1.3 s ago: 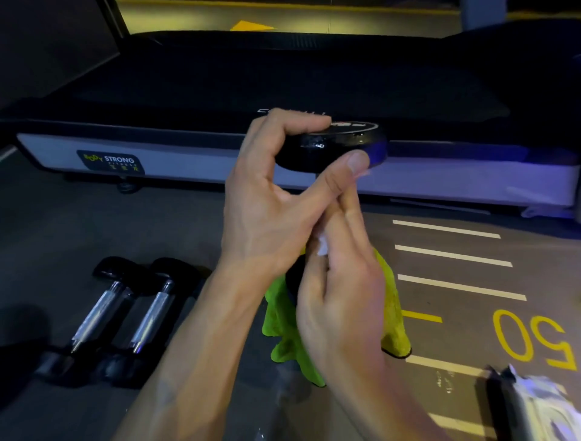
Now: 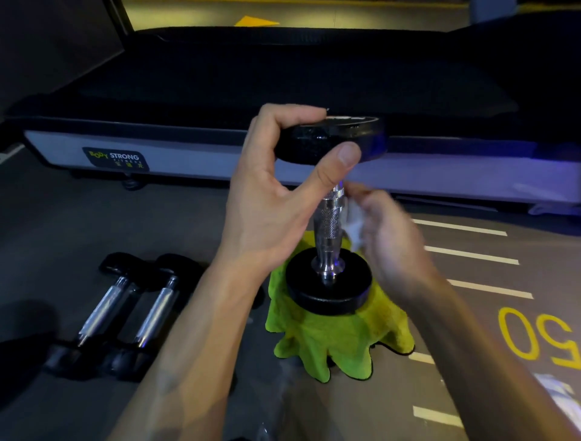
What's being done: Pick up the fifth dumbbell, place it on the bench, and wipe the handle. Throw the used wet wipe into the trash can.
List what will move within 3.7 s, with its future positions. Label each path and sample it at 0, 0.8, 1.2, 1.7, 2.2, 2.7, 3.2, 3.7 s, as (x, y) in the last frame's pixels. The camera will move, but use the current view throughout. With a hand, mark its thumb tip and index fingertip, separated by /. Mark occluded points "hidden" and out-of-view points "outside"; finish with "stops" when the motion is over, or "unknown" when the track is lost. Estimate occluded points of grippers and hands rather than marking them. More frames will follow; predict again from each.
small black dumbbell with chrome handle: (330, 223) (325, 232) (125, 347) outside outside outside stops
white wet wipe: (354, 223) (358, 268) (285, 331) (148, 434) (133, 430) outside (33, 422) outside
left hand: (345, 144)/(318, 120) (328, 193)/(337, 219) (148, 275)/(189, 288) outside outside outside (40, 431)/(41, 418) outside
right hand: (357, 190)/(321, 204) (366, 242)/(329, 235) (299, 326)/(262, 303) (149, 427)/(153, 406) (133, 429)/(125, 420) outside/(112, 434) (87, 383)/(46, 413) (101, 360)/(65, 397)

